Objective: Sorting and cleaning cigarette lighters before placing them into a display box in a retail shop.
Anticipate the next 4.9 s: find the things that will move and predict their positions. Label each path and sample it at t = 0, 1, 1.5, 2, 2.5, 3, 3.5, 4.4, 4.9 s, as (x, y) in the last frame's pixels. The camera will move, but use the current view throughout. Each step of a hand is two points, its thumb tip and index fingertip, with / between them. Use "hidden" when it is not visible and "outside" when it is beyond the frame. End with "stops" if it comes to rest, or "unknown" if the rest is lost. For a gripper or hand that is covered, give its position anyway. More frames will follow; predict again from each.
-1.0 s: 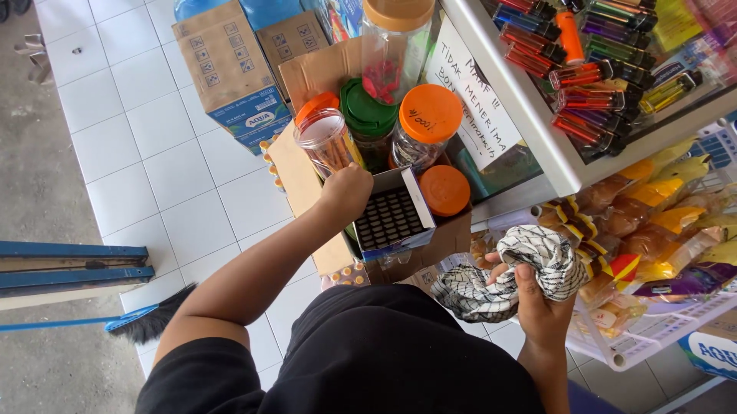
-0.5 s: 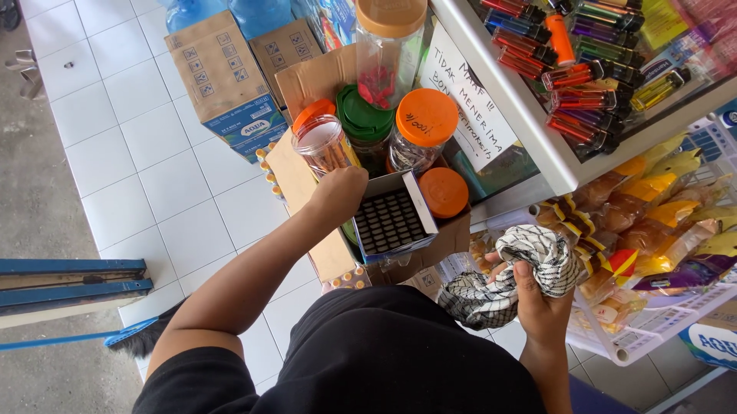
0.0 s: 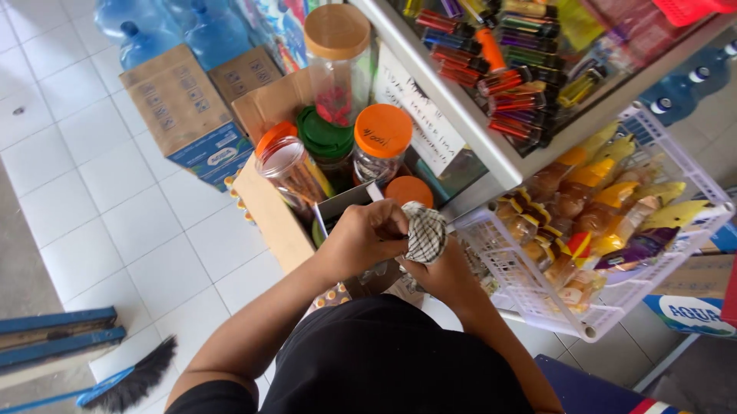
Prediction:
black-and-white checked cloth: (424, 233) (509, 279) (463, 247) (370, 253) (418, 232) (449, 249) (454, 240) (401, 277) (372, 247)
blue Tokai lighter display box: (348, 209) (348, 209) (369, 217) (320, 237) (317, 237) (348, 235) (377, 214) (363, 188) (345, 266)
left hand: (408, 250)/(403, 235) (495, 55)/(509, 19) (394, 266)/(378, 237) (337, 304)/(336, 298) (311, 246)/(327, 252) (325, 227)/(338, 232) (405, 275)/(410, 263) (360, 252)/(343, 204) (361, 302)/(347, 219)
right hand: (402, 256)/(408, 240) (498, 266)/(497, 258) (472, 230)/(458, 212) (388, 260)/(393, 226) (419, 226)/(419, 197) (448, 242)/(449, 210) (425, 248)/(426, 239) (391, 285)/(397, 258) (357, 277)/(377, 221)

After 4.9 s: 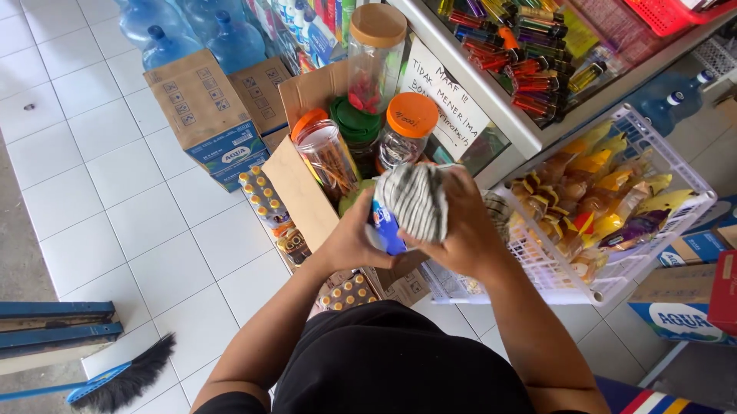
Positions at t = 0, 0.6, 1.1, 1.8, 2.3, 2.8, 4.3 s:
black-and-white checked cloth: (417, 201) (405, 226) (391, 220) (440, 187) hidden hidden (352, 195)
blue Tokai lighter display box: (389, 221) (389, 197) (394, 148) (291, 169) (343, 199) (386, 204) (427, 218)
left hand: (396, 263)/(386, 186) (397, 261)/(364, 186) (364, 178)/(385, 178) (268, 203)/(297, 186) (312, 214)/(312, 178) (347, 209)/(344, 154) (389, 221)/(378, 183)
right hand: (401, 230)/(422, 178) (396, 249)/(391, 204) (378, 234)/(388, 188) (460, 198)/(460, 171) (371, 208)/(392, 150) (428, 226)/(446, 174) (524, 146)/(528, 128)

